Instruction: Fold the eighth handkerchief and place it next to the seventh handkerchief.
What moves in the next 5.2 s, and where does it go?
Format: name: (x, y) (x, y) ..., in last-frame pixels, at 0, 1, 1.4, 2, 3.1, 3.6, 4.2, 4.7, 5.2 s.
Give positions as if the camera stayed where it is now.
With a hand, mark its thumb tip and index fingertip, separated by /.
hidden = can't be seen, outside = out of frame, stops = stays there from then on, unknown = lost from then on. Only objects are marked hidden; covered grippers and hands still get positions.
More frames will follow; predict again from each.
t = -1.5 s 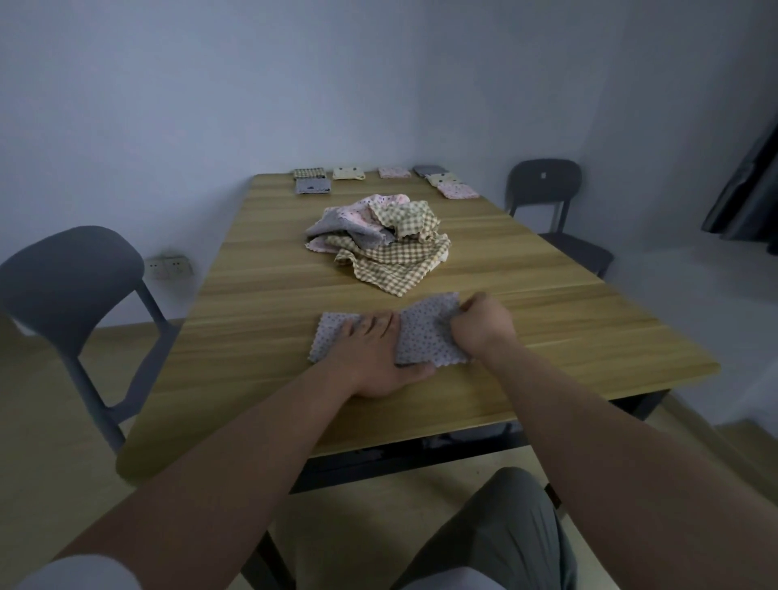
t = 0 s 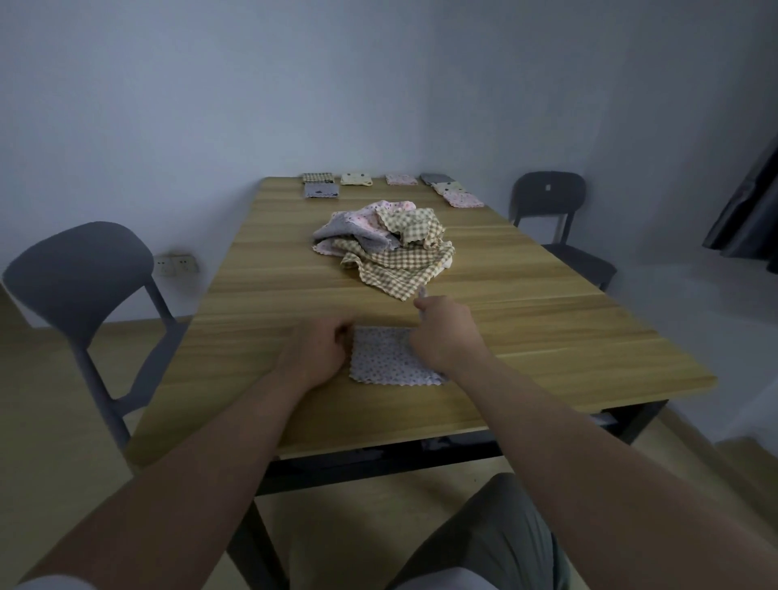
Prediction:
lavender floral handkerchief with red motif: (391, 355) (404, 337) (367, 351) (392, 354) (390, 352) (398, 336) (409, 290) (404, 319) (459, 335)
left hand: (344, 329)/(361, 322) (344, 321)/(354, 311) (360, 321)/(352, 308) (381, 354)/(382, 320) (373, 346)/(373, 317) (390, 312)/(384, 301) (393, 257)/(388, 252) (417, 285)/(411, 256) (467, 271)/(455, 292)
right hand: (427, 328)/(419, 303) (365, 358)/(365, 318) (376, 324)/(378, 304) (406, 346)/(411, 323) (427, 347)/(438, 357) (423, 349)/(439, 334) (436, 293)/(433, 315) (435, 289)/(463, 261) (484, 300)/(485, 303)

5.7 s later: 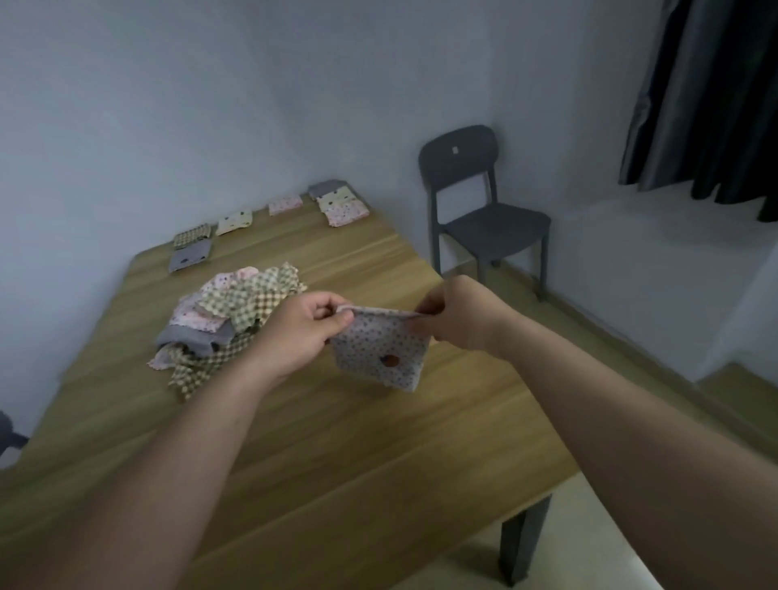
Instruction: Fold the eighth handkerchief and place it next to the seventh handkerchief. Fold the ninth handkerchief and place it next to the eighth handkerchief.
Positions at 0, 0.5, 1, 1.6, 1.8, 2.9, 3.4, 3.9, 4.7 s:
lavender floral handkerchief with red motif: (381, 347) (374, 149) (478, 97) (447, 95) (404, 101) (281, 174) (288, 212) stops
left hand: (349, 314)/(356, 317) (334, 138)/(336, 130) (435, 96)/(431, 89) (414, 83)/(411, 77) (377, 97)/(379, 96) (262, 172)/(262, 174) (272, 206)/(268, 214) (275, 213)/(278, 216) (295, 206)/(298, 208)
right hand: (411, 322)/(419, 326) (417, 118)/(418, 124) (501, 72)/(503, 70) (455, 69)/(451, 80) (408, 78)/(408, 89) (294, 171)/(297, 162) (295, 199)/(296, 200) (304, 210)/(305, 214) (314, 189)/(314, 197)

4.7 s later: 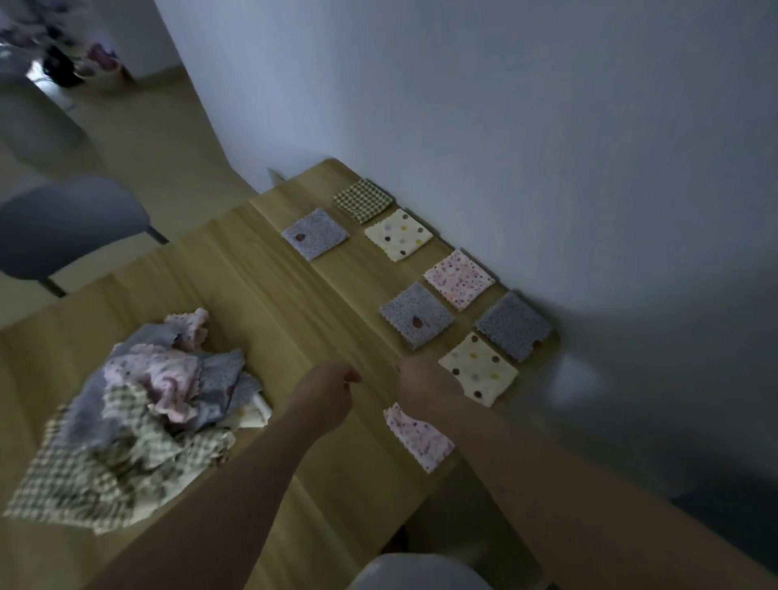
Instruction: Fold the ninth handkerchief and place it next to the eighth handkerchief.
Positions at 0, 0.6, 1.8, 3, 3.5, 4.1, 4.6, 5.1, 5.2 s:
lavender floral handkerchief with red motif: (417, 315) (417, 315) (410, 289) (406, 312) (408, 306) (414, 310) stops
left hand: (338, 383)/(357, 375) (317, 435)/(325, 437) (397, 301)/(401, 302) (406, 345)/(412, 331) (401, 339)/(403, 308) (272, 416)/(285, 408) outside outside outside
right hand: (407, 381)/(406, 377) (412, 432)/(414, 417) (433, 283)/(427, 285) (444, 317)/(443, 324) (429, 323)/(420, 321) (312, 396)/(313, 397) outside outside outside

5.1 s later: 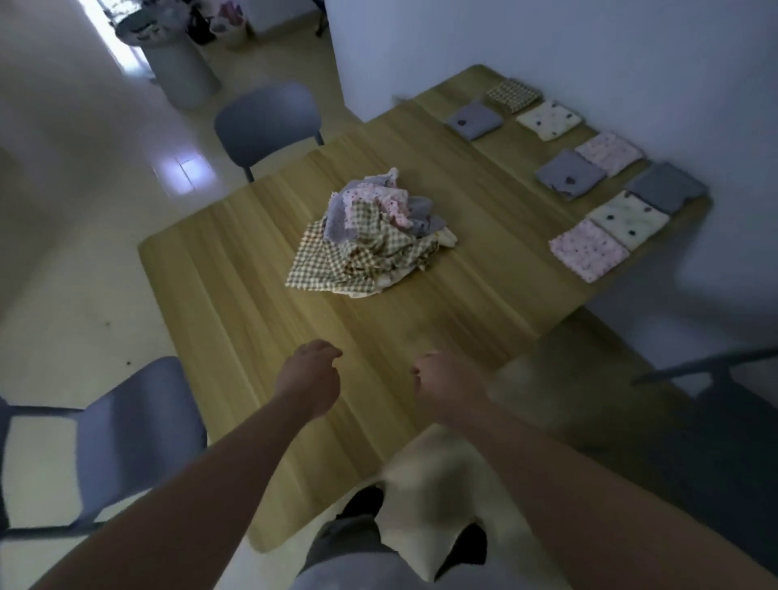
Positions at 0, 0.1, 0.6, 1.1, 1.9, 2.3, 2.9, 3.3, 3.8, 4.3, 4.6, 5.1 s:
green and cream gingham handkerchief: (326, 265) (326, 265) (326, 265) (306, 289) (277, 290) (272, 294) (223, 319) (178, 287) (209, 305) (236, 289) (223, 296) (211, 299)
left hand: (331, 364)/(339, 345) (311, 358)/(318, 334) (299, 311)/(304, 286) (253, 345)/(269, 333) (232, 323)/(228, 322) (232, 322)/(224, 324) (190, 288)/(194, 286) (137, 241)/(133, 244) (178, 240)/(178, 238) (207, 229)/(207, 227) (198, 252)/(190, 251) (178, 273)/(175, 273)
right hand: (421, 379)/(418, 384) (404, 379)/(401, 389) (308, 365)/(319, 355) (257, 370)/(273, 359) (263, 327)/(286, 317) (253, 342)/(271, 341) (190, 355)/(200, 356) (119, 296)/(117, 300) (174, 300)/(183, 302) (216, 295)/(219, 296) (202, 310)/(209, 305) (186, 333)/(197, 327)

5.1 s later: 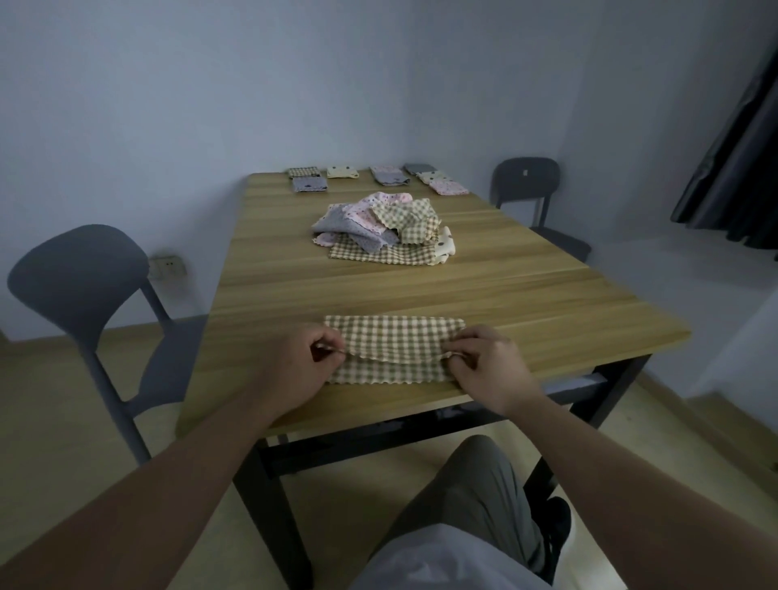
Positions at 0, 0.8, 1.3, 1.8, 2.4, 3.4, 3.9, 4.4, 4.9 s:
green and cream gingham handkerchief: (394, 348) (397, 353) (400, 345) (387, 313) (382, 317) (386, 327) (380, 320) (376, 309) (383, 322)
left hand: (342, 353)/(346, 349) (343, 383)/(341, 372) (335, 348)/(341, 349) (318, 296)/(323, 279) (302, 278)/(314, 270) (306, 284)/(318, 280) (299, 289)/(310, 287) (318, 276)/(319, 273) (324, 341)/(332, 338)
right hand: (456, 356)/(446, 349) (451, 388)/(453, 363) (470, 350)/(468, 351) (458, 291)/(454, 271) (458, 284)/(457, 289) (464, 291)/(461, 299) (450, 294)/(450, 305) (439, 271)/(441, 280) (440, 338)/(445, 342)

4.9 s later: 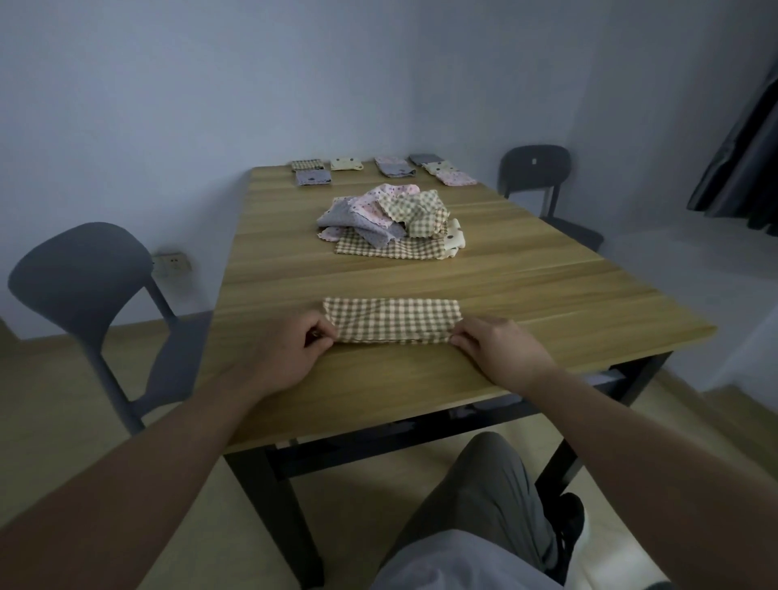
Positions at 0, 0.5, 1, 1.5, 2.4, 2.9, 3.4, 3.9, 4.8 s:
green and cream gingham handkerchief: (393, 320) (398, 326) (393, 330) (405, 329) (411, 323) (438, 327) (408, 339) (381, 344) (386, 340)
left hand: (332, 340)/(340, 337) (379, 304)/(380, 290) (382, 314)/(373, 295) (375, 309)/(362, 279) (433, 334)/(400, 297) (484, 358)/(432, 304) (355, 309)/(359, 290) (340, 323)/(345, 305) (371, 327)/(376, 308)
right hand: (453, 336)/(458, 340) (419, 303)/(416, 291) (407, 318)/(415, 298) (440, 304)/(456, 292) (442, 308)/(453, 320) (487, 287)/(486, 296) (442, 272)/(450, 287) (377, 306)/(382, 318) (401, 318)/(402, 318)

